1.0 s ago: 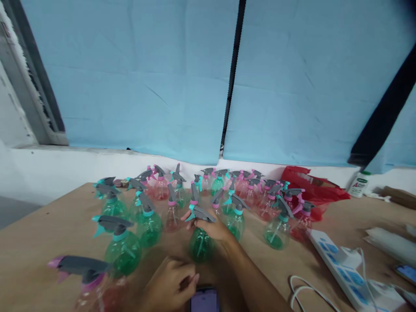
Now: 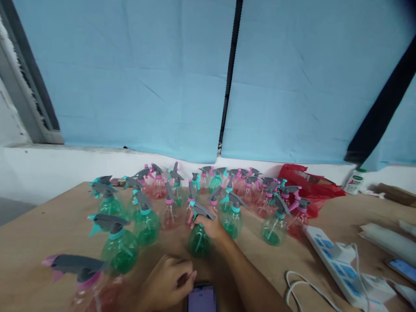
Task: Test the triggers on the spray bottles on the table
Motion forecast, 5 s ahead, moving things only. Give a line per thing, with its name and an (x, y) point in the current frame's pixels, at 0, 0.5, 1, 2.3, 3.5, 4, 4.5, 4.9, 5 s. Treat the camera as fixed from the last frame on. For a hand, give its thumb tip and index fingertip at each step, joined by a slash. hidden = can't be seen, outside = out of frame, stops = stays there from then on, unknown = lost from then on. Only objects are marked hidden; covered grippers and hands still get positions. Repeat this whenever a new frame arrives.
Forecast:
green spray bottle: (200, 236) (199, 236) (199, 236) (215, 224) (248, 239) stops
pink spray bottle: (95, 290) (95, 290) (95, 290) (95, 290) (95, 290) (95, 290) (89, 292) (132, 261) (167, 238)
right hand: (195, 221)/(189, 218) (194, 221)/(188, 218) (194, 222)/(188, 220) (206, 204)/(210, 208) (248, 218)/(247, 221) (214, 206)/(209, 210) (53, 307)/(85, 284) (134, 232)/(135, 226) (172, 206)/(169, 193)

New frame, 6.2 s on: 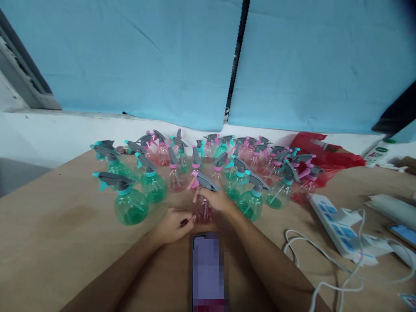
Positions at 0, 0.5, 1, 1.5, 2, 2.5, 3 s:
right hand: (198, 191)/(190, 184) (198, 190)/(192, 186) (199, 191)/(196, 191) (199, 192)/(197, 191) (199, 192)/(197, 191) (199, 191)/(198, 191) (205, 186)/(202, 180)

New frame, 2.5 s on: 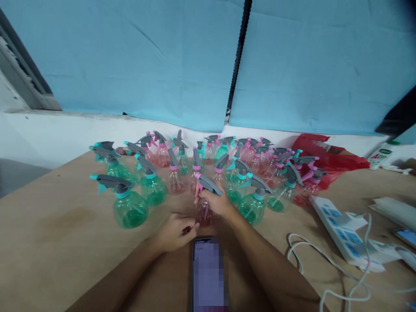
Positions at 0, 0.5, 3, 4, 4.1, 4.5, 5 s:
pink spray bottle: (205, 207) (205, 201) (90, 242) stops
green spray bottle: (129, 205) (129, 205) (135, 196) (202, 202) stops
right hand: (200, 194)/(198, 194) (206, 189)/(202, 183) (138, 172)/(140, 169) (196, 188)/(189, 185) (197, 187)/(191, 186) (196, 187)/(187, 183) (195, 185)/(189, 184)

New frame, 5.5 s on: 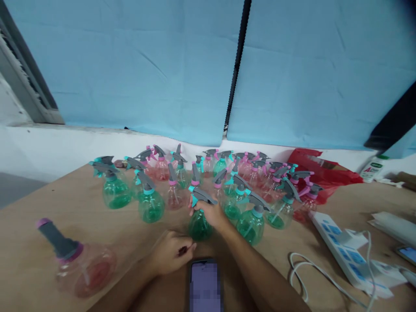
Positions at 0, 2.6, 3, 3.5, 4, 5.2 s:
green spray bottle: (201, 220) (125, 231) stops
green spray bottle: (150, 202) (147, 206) (160, 213) (184, 215) (194, 218) (197, 217)
right hand: (193, 202)/(187, 201) (142, 186)/(148, 190) (159, 191)/(163, 196) (184, 197)/(191, 195) (189, 204)/(179, 198) (192, 204)/(187, 204)

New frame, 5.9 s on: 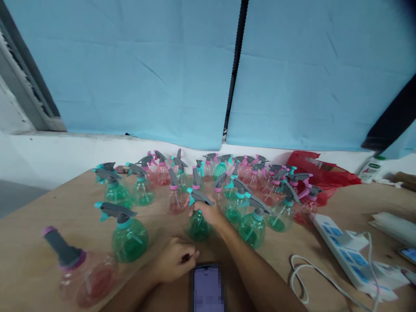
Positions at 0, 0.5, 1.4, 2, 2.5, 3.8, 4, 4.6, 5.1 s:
green spray bottle: (200, 221) (199, 221) (150, 212) (153, 215) stops
pink spray bottle: (176, 197) (176, 197) (176, 197) (173, 197) (172, 198) (200, 224) stops
left hand: (197, 253)/(183, 264) (197, 253)/(184, 264) (194, 259)/(196, 262) (192, 260)/(184, 268) (195, 256)/(184, 267) (196, 253)/(183, 263) stops
right hand: (195, 207)/(189, 206) (192, 205)/(188, 204) (138, 193)/(138, 184) (153, 184)/(153, 176) (169, 186)/(172, 182) (195, 208)/(190, 206) (196, 209)/(190, 206) (197, 211)/(189, 207) (198, 212)/(191, 211)

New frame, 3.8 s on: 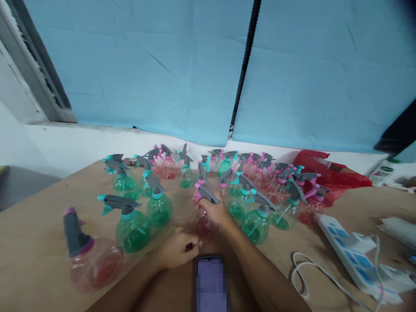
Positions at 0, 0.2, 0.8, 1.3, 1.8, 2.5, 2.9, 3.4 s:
pink spray bottle: (204, 217) (205, 217) (206, 217) (207, 218) (206, 218) (192, 214) (183, 207) (181, 198)
left hand: (200, 244)/(187, 252) (200, 243)/(187, 252) (201, 244)/(188, 254) (201, 244)/(188, 253) (200, 245)/(187, 253) (200, 244)/(187, 254) (195, 230)/(198, 228) (194, 221)/(195, 215)
right hand: (200, 201)/(195, 199) (201, 202)/(195, 198) (202, 204)/(194, 199) (203, 205)/(196, 204) (203, 204)/(195, 201) (194, 204)/(191, 197) (186, 204)/(184, 194) (199, 191)/(195, 181)

